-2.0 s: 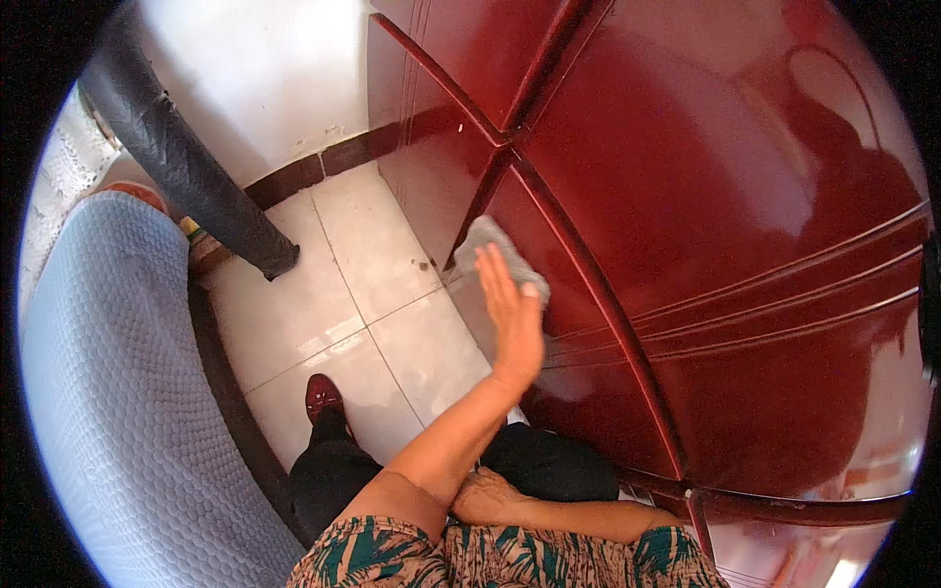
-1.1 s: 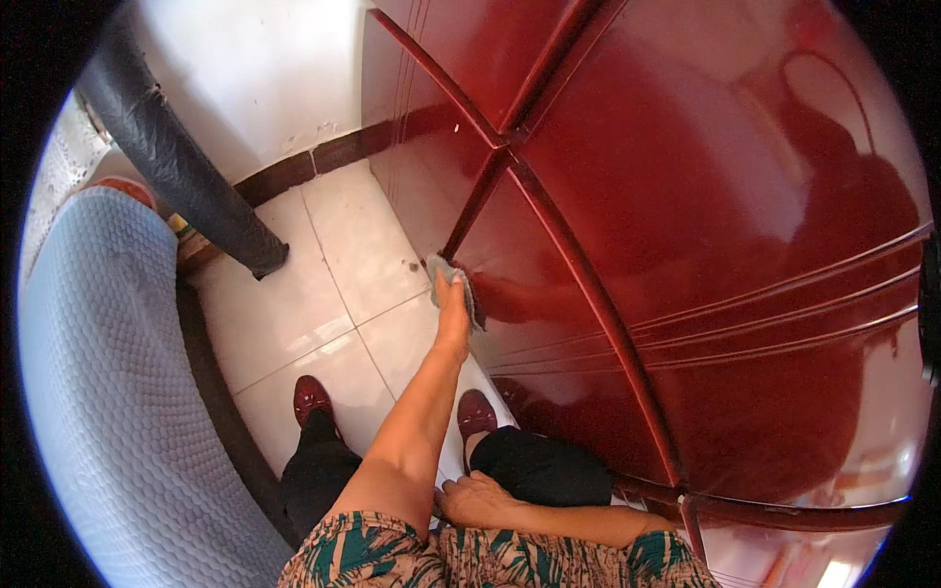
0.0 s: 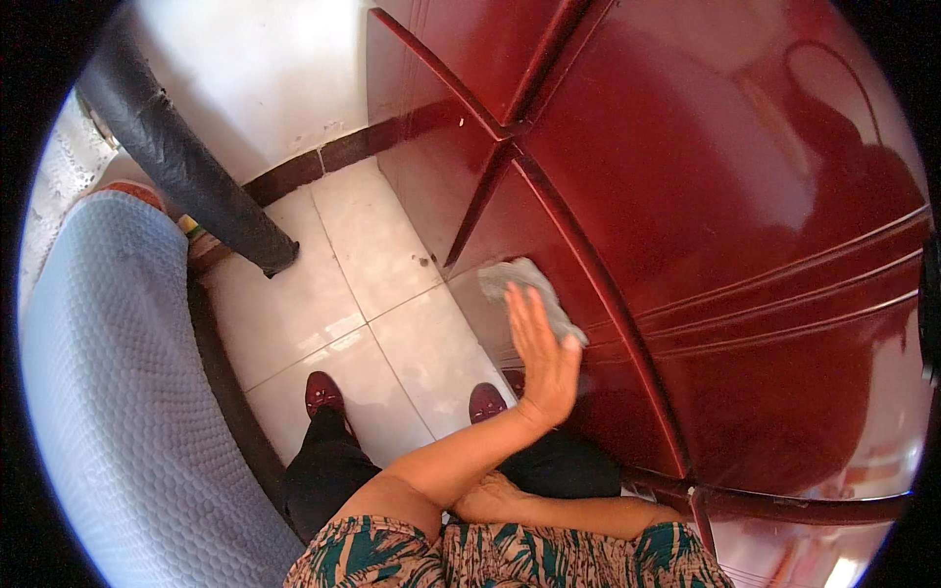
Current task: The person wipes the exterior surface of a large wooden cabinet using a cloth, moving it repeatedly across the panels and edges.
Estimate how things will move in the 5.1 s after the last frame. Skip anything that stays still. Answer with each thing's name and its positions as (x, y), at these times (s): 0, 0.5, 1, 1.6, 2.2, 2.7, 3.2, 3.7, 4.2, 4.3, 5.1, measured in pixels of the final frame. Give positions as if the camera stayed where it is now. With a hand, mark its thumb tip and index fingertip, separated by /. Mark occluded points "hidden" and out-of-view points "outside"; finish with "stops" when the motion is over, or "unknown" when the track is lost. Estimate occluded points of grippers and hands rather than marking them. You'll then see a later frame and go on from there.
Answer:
grey cleaning cloth: (529, 298) (502, 306) (473, 319) (531, 321) (494, 327) (565, 348) (524, 348) (495, 353) (520, 319) (529, 314) (490, 315)
left hand: (567, 336)/(522, 289) (538, 328)/(498, 295) (487, 308)/(466, 305) (567, 362)/(531, 316) (513, 329)/(486, 317) (603, 398)/(579, 348) (557, 374)/(518, 337) (505, 349)/(485, 335) (550, 336)/(506, 310) (572, 345)/(521, 304) (516, 320)/(482, 304)

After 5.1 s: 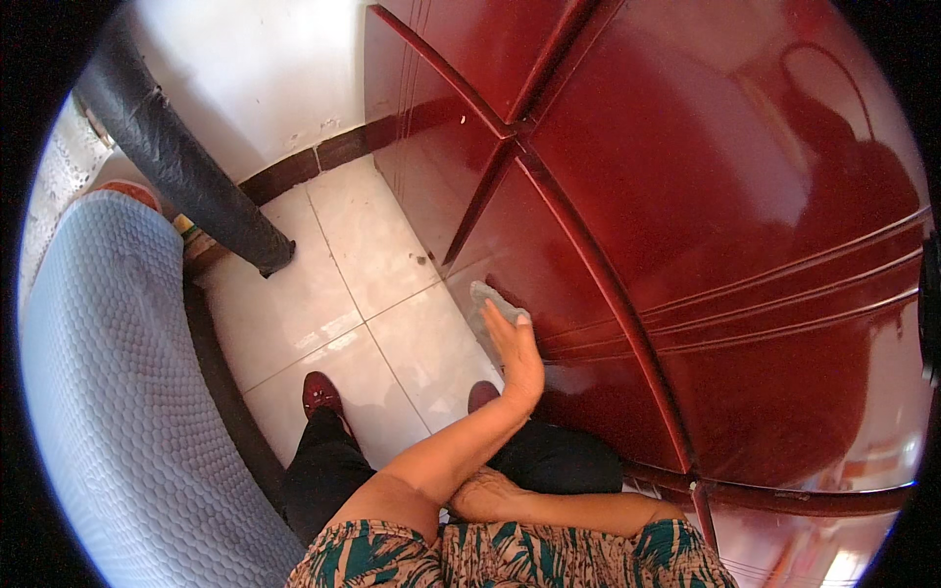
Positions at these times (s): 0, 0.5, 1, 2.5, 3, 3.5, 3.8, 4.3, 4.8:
grey cleaning cloth: (497, 312) (566, 327) (580, 347) (592, 359) (515, 291) (504, 353) (519, 367) (553, 366) (576, 380)
left hand: (523, 317)/(488, 300) (610, 376)/(576, 320) (616, 401)/(594, 349) (632, 414)/(607, 357) (555, 317)/(506, 283) (513, 336)/(494, 335) (517, 344)/(511, 343) (549, 336)/(546, 340) (544, 343)/(545, 339)
right hand: (451, 500)/(444, 493) (450, 504)/(432, 489) (449, 509)/(433, 495) (448, 511)/(435, 500) (450, 500)/(437, 488) (454, 502)/(446, 494) (450, 511)/(437, 500) (424, 443)/(419, 421) (529, 446)/(526, 422)

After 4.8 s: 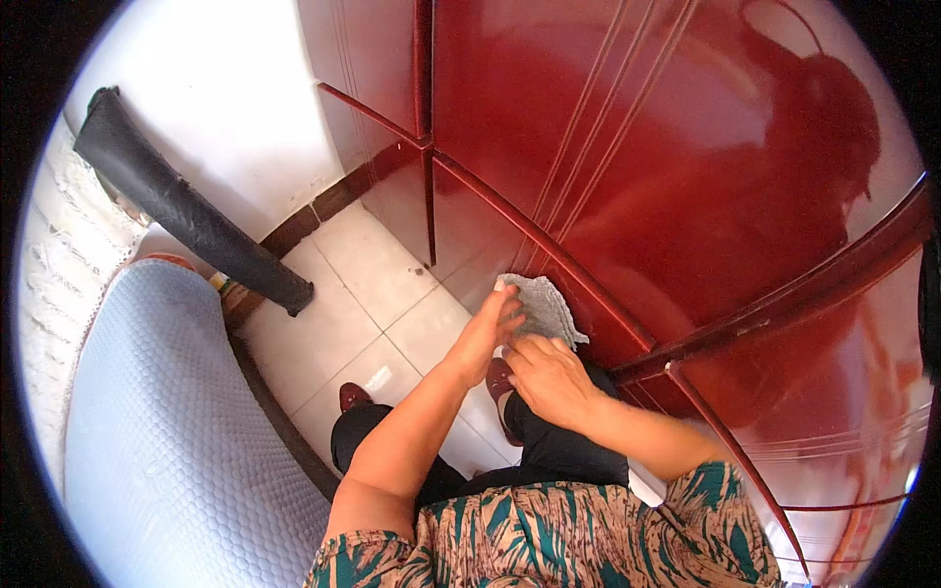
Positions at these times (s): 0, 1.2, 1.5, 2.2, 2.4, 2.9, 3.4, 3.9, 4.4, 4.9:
grey cleaning cloth: (540, 312) (560, 298) (603, 350) (536, 317) (542, 354) (495, 285) (553, 329) (530, 251) (494, 266) (456, 282)
left hand: (496, 283)/(512, 292) (407, 281)/(427, 269) (410, 286)/(431, 273) (397, 299)/(422, 286) (388, 297)/(411, 282) (385, 302)/(408, 288) (390, 296)/(413, 282) (404, 292)/(426, 279) (434, 287)/(442, 282) (447, 276)/(448, 271)
right hand: (516, 378)/(509, 358) (559, 338)/(529, 306) (597, 385)/(569, 357) (516, 355)/(499, 340) (540, 390)/(523, 377) (496, 326)/(478, 307) (550, 359)/(526, 337) (520, 284)/(503, 257) (478, 283)/(464, 267) (473, 260)/(457, 252)

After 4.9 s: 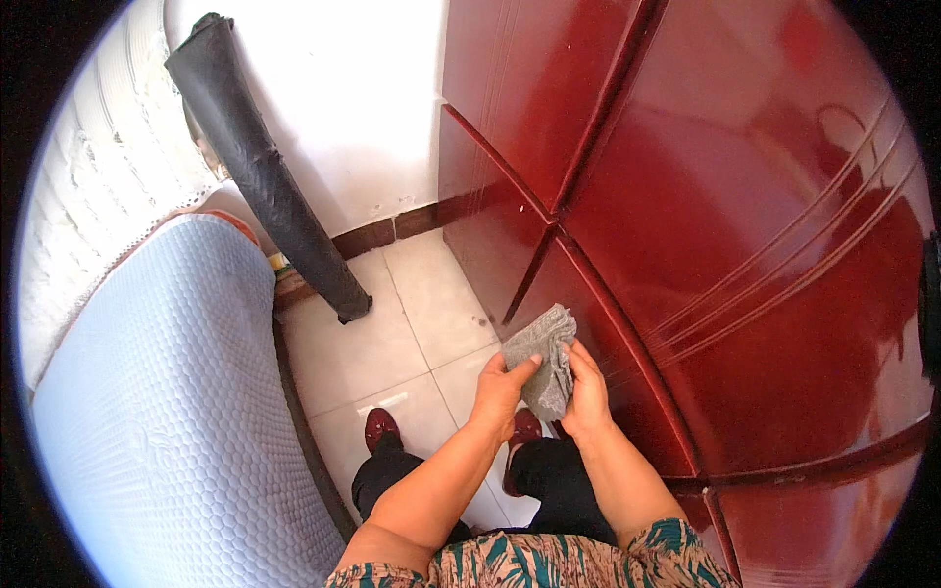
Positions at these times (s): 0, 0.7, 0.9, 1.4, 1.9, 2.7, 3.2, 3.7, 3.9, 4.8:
grey cleaning cloth: (543, 360) (522, 216) (485, 221) (520, 226) (468, 229) (454, 232) (485, 196) (519, 55) (479, 110) (537, 129)
left hand: (539, 354)/(535, 346) (535, 231)/(510, 218) (495, 232)/(497, 236) (540, 242)/(513, 224) (473, 225)/(474, 230) (462, 224)/(473, 230) (501, 202)/(484, 194) (556, 79)/(524, 49) (504, 114)/(485, 107) (563, 174)/(532, 118)
right hand: (566, 346)/(551, 332) (515, 401)/(509, 387) (507, 415)/(494, 399) (500, 430)/(490, 413) (493, 445)/(480, 425) (491, 448)/(476, 426) (479, 448)/(471, 428) (463, 451)/(458, 431) stops

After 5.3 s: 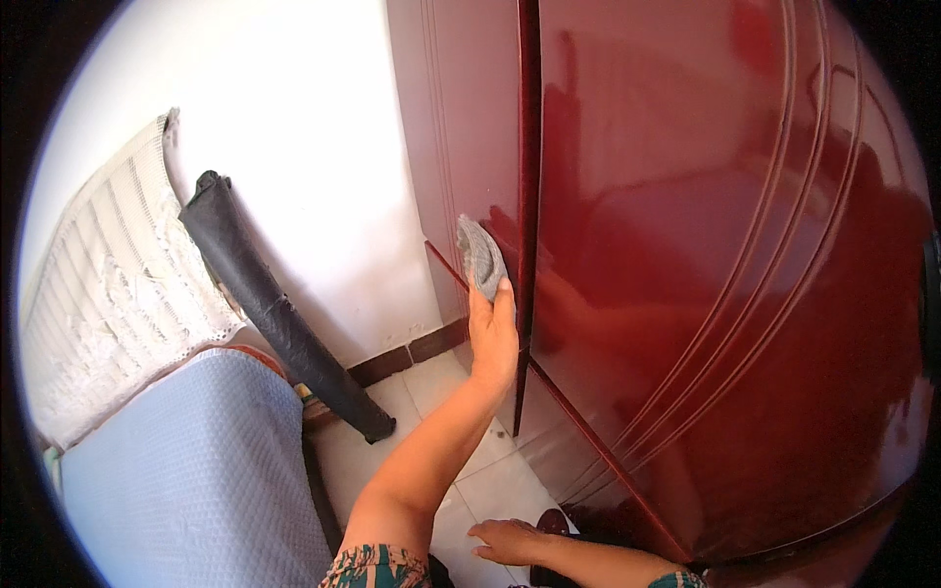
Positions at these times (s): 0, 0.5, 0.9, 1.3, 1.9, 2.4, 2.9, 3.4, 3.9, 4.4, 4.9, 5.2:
grey cleaning cloth: (481, 257) (384, 437) (310, 517) (305, 523) (299, 529) (313, 503) (387, 377) (451, 224) (422, 154) (495, 210) (415, 210) (460, 185)
left hand: (499, 280)/(497, 264) (358, 423)/(383, 423) (284, 511)/(305, 504) (275, 523)/(295, 518) (258, 532)/(285, 526) (272, 503)/(303, 494) (379, 370)/(393, 363) (470, 237)/(451, 226) (439, 168)/(420, 161) (528, 264)/(504, 202) (429, 209)/(420, 214) (494, 218)/(459, 179)
right hand: (474, 551)/(472, 534) (471, 552)/(470, 535) outside outside outside (431, 533)/(431, 526) (536, 511)/(532, 495) (497, 494)/(494, 484) (487, 495)/(487, 490) (493, 500)/(492, 493) stops

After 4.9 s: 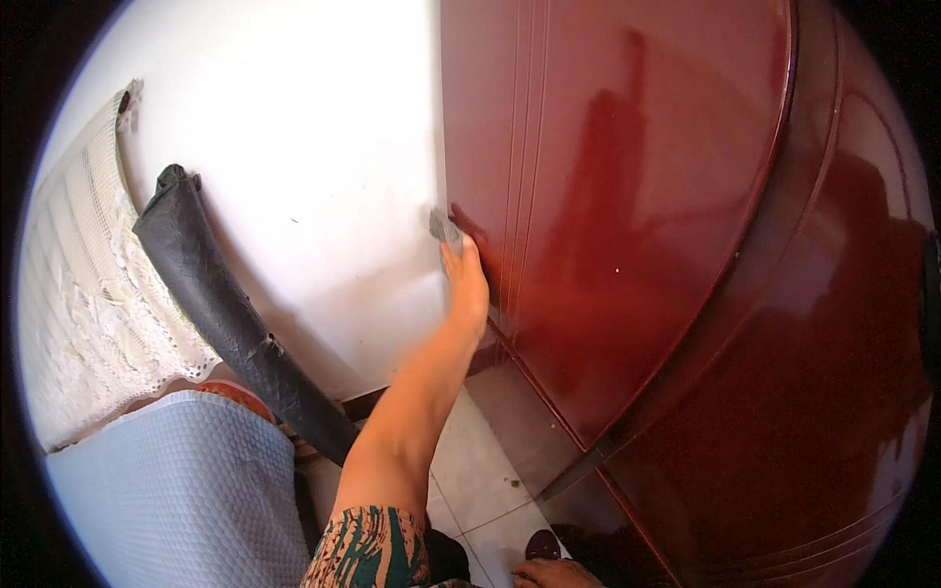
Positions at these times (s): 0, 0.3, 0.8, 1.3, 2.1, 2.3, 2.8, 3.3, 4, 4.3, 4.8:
grey cleaning cloth: (445, 231) (537, 225) (444, 271) (475, 326) (497, 364) (466, 326) (500, 418) (467, 358) (479, 406) (462, 380) (502, 380)
left hand: (467, 235)/(449, 235) (585, 284)/(533, 213) (460, 278)/(444, 269) (488, 331)/(474, 320) (521, 383)/(494, 355) (481, 335)/(466, 324) (513, 411)/(501, 411) (480, 355)/(468, 351) (476, 387)/(501, 395) (462, 368)/(479, 374) (538, 410)/(501, 375)

